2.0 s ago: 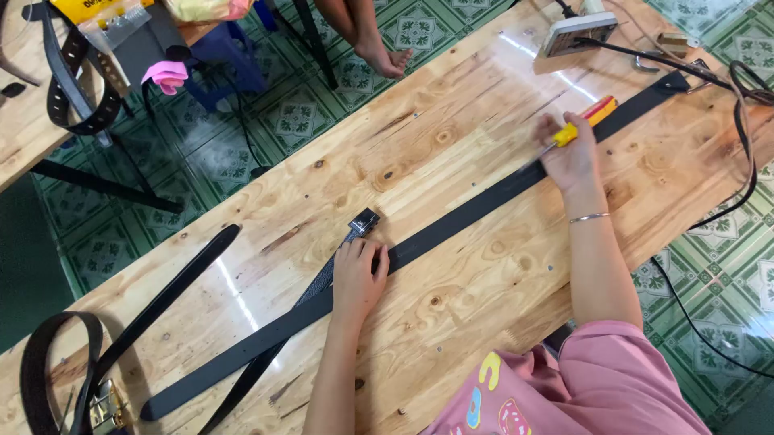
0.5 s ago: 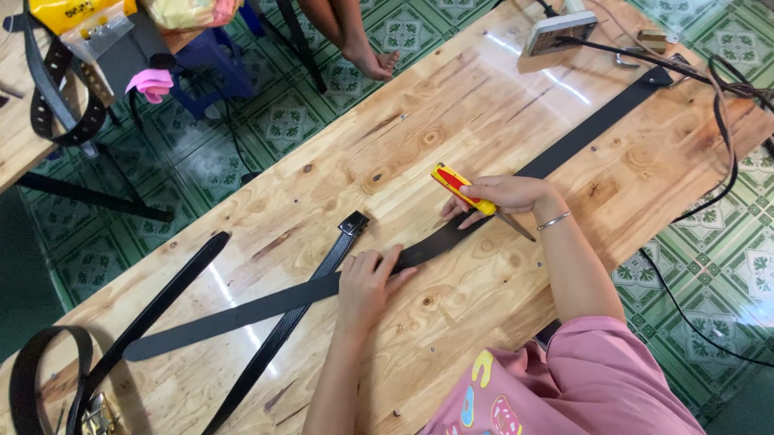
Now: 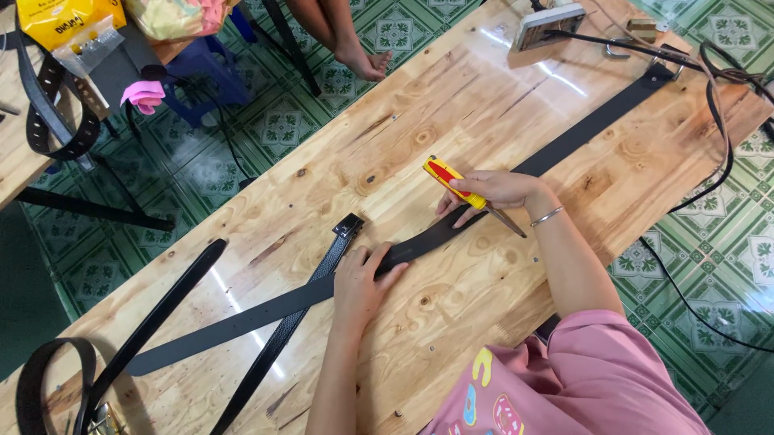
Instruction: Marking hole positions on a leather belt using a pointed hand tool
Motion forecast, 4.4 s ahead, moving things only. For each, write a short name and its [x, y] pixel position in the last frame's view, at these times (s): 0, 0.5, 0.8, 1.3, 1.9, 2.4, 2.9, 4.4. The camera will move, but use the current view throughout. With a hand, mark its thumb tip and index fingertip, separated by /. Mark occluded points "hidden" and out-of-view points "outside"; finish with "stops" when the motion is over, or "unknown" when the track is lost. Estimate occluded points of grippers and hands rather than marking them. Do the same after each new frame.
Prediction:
long matte black leather belt: [429, 239] [424, 241] [422, 242] [420, 244] [422, 241] [424, 237] [425, 237] [451, 219]
yellow and red screwdriver: [472, 197] [468, 196] [467, 196] [470, 200] [465, 205] [435, 216] [435, 217] [450, 200]
right hand: [450, 182]/[459, 205] [446, 181]/[456, 203] [446, 182]/[456, 204] [448, 186]/[461, 208] [440, 196]/[455, 214] [411, 203]/[425, 222] [411, 203]/[425, 222] [424, 184]/[434, 203]

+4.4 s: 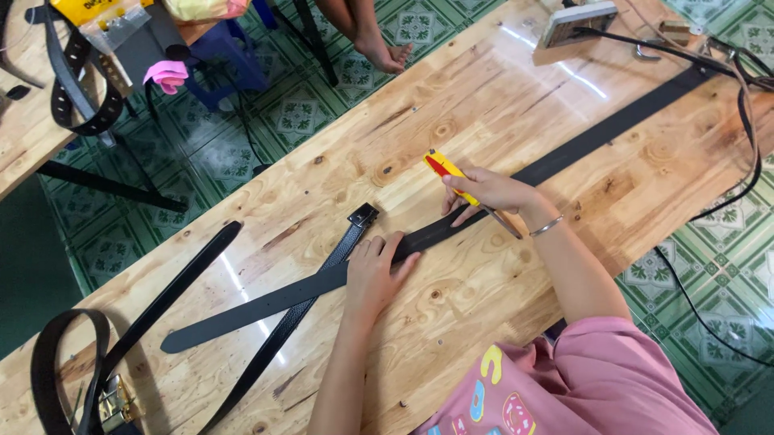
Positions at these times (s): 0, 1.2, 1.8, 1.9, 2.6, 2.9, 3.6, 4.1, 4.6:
long matte black leather belt: [469, 215] [521, 181] [523, 178] [521, 178] [515, 178] stops
yellow and red screwdriver: [469, 196] [555, 132] [565, 131] [576, 130] [566, 122] [564, 128] [576, 121] [595, 118] [581, 120]
right hand: [444, 179]/[453, 199] [535, 114]/[539, 132] [555, 102]/[549, 125] [597, 95]/[564, 122] [596, 97]/[564, 112] [551, 113]/[555, 118] [563, 102]/[571, 98] [585, 99]/[595, 98] [567, 104]/[579, 100]

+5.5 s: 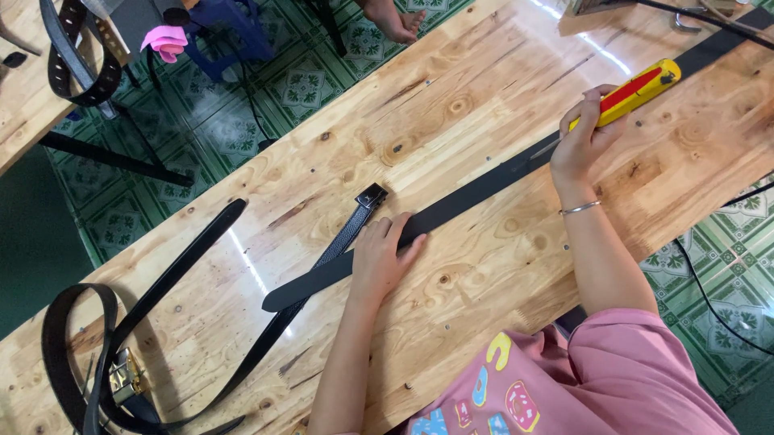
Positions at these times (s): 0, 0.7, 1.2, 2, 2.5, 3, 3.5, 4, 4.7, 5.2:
yellow and red screwdriver: [602, 111] [545, 116] [557, 116] [560, 117] [545, 123] [532, 127] [557, 115] [581, 105] [589, 101] [623, 98]
right hand: [594, 94]/[595, 96] [517, 119]/[533, 136] [525, 118]/[540, 136] [526, 118]/[538, 135] [511, 126]/[527, 140] [500, 132]/[517, 149] [515, 126]/[539, 152] [549, 100]/[562, 138] [552, 93]/[562, 134] [589, 81]/[584, 122]

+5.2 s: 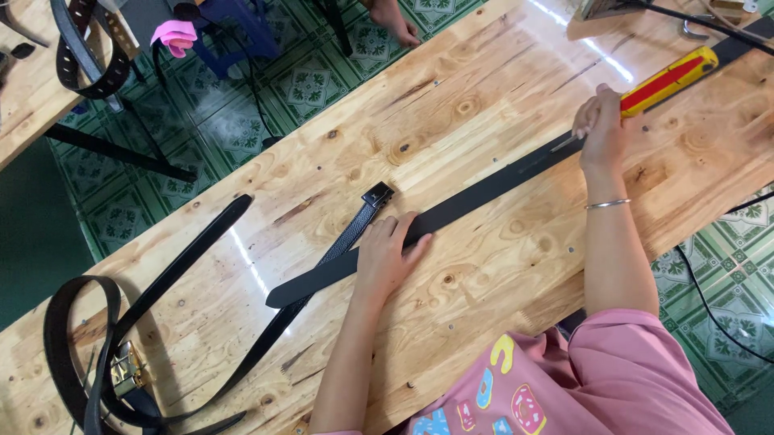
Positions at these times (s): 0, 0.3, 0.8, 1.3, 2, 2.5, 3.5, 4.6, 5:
yellow and red screwdriver: [633, 103] [635, 102] [646, 97] [640, 97] [608, 103] [612, 103] [623, 111] [550, 131] [529, 144]
right hand: [599, 85]/[593, 126] [610, 91]/[608, 124] [617, 85]/[614, 118] [612, 83]/[609, 119] [577, 91]/[579, 134] [580, 91]/[582, 130] [591, 96]/[586, 139] [510, 130]/[534, 154] [492, 138]/[518, 155]

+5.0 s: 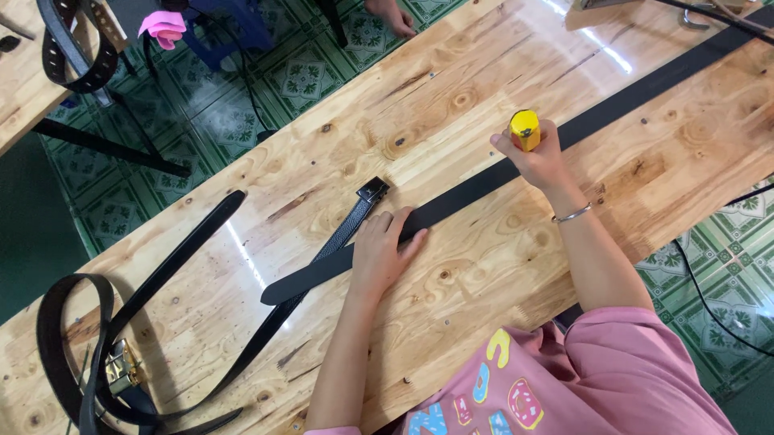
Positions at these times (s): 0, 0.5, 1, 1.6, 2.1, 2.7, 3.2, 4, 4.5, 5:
yellow and red screwdriver: [525, 138] [531, 137] [537, 131] [540, 121] [620, 102] [601, 105] [531, 109] [570, 112] [410, 229] [426, 250]
right hand: [488, 132]/[514, 149] [495, 134]/[513, 145] [496, 134]/[524, 148] [502, 126]/[522, 150] [583, 92]/[589, 130] [561, 96]/[572, 135] [504, 106]/[522, 133] [553, 104]/[557, 106] [391, 235]/[408, 216] [409, 251]/[428, 240]

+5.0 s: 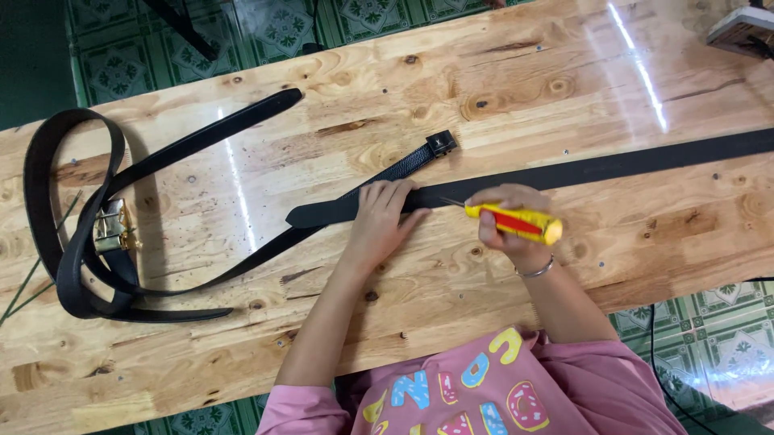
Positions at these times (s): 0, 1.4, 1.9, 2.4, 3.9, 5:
yellow and red screwdriver: [496, 216] [502, 183] [507, 172] [525, 164] [396, 190] [488, 182]
left hand: [428, 210]/[417, 184] [431, 209]/[427, 183] [431, 210]/[429, 182] [431, 209]/[429, 182] [424, 209]/[409, 186] [425, 206]/[416, 167]
right hand: [477, 211]/[503, 207] [486, 172]/[514, 163] [494, 163]/[519, 153] [514, 153]/[536, 143] [386, 205]/[388, 174] [478, 183]/[488, 167]

